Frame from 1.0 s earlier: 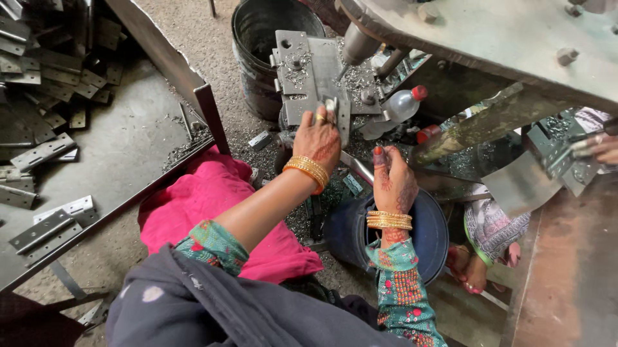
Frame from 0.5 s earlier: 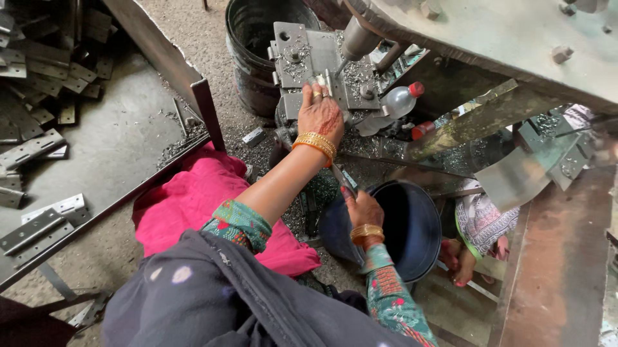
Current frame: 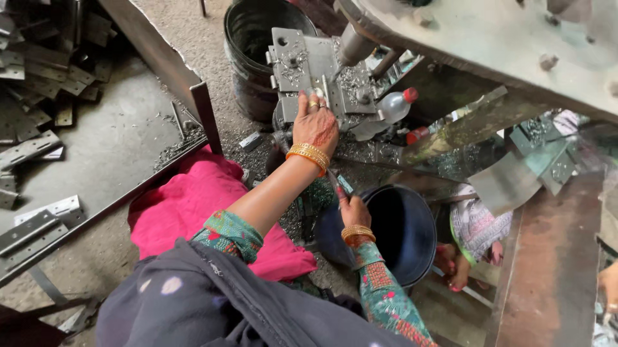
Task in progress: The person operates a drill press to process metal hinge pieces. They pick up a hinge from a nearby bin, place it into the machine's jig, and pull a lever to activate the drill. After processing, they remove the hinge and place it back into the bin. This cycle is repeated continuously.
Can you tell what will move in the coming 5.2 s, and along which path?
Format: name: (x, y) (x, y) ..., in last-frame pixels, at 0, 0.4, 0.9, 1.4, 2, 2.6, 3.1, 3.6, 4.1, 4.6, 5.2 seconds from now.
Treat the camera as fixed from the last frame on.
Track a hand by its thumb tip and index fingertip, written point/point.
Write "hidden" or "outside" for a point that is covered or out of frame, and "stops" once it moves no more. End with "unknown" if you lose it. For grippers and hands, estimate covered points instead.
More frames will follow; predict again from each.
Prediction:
metal drill press lever: (335, 183) (334, 182) (341, 177) (338, 177) (345, 176) (351, 172) (342, 165) (377, 190) (366, 182) (357, 175) (346, 174)
steel hinge: (323, 93) (323, 86) (331, 69) (329, 68) (329, 68) (329, 68) (329, 68) (329, 68) (329, 68) (329, 68) (327, 58)
steel hinge: (29, 150) (29, 150) (29, 150) (29, 150) (29, 150) (60, 148) (162, 155) (291, 165) (345, 157) (337, 112) (331, 97)
small bunch of steel hinges: (41, 231) (41, 231) (41, 231) (41, 231) (64, 198) (162, 143) stops
left hand: (334, 117)/(322, 110) (331, 102)/(323, 91) (327, 101)/(323, 87) (323, 94)/(318, 81) (97, 190)/(67, 198) (69, 158)/(66, 153) (103, 163)/(107, 162) (279, 165)/(273, 147) (334, 152)/(331, 147) (337, 137)/(332, 130) (334, 121)/(326, 122)
right hand: (345, 186)/(353, 201) (345, 187)/(351, 200) (347, 185)/(351, 202) (344, 191)/(349, 206) (371, 157)/(380, 164) (371, 160)/(384, 170) (361, 156)/(372, 158) (298, 180)/(300, 162) (351, 170)/(364, 147) (364, 191)/(373, 181) (355, 193)/(362, 204)

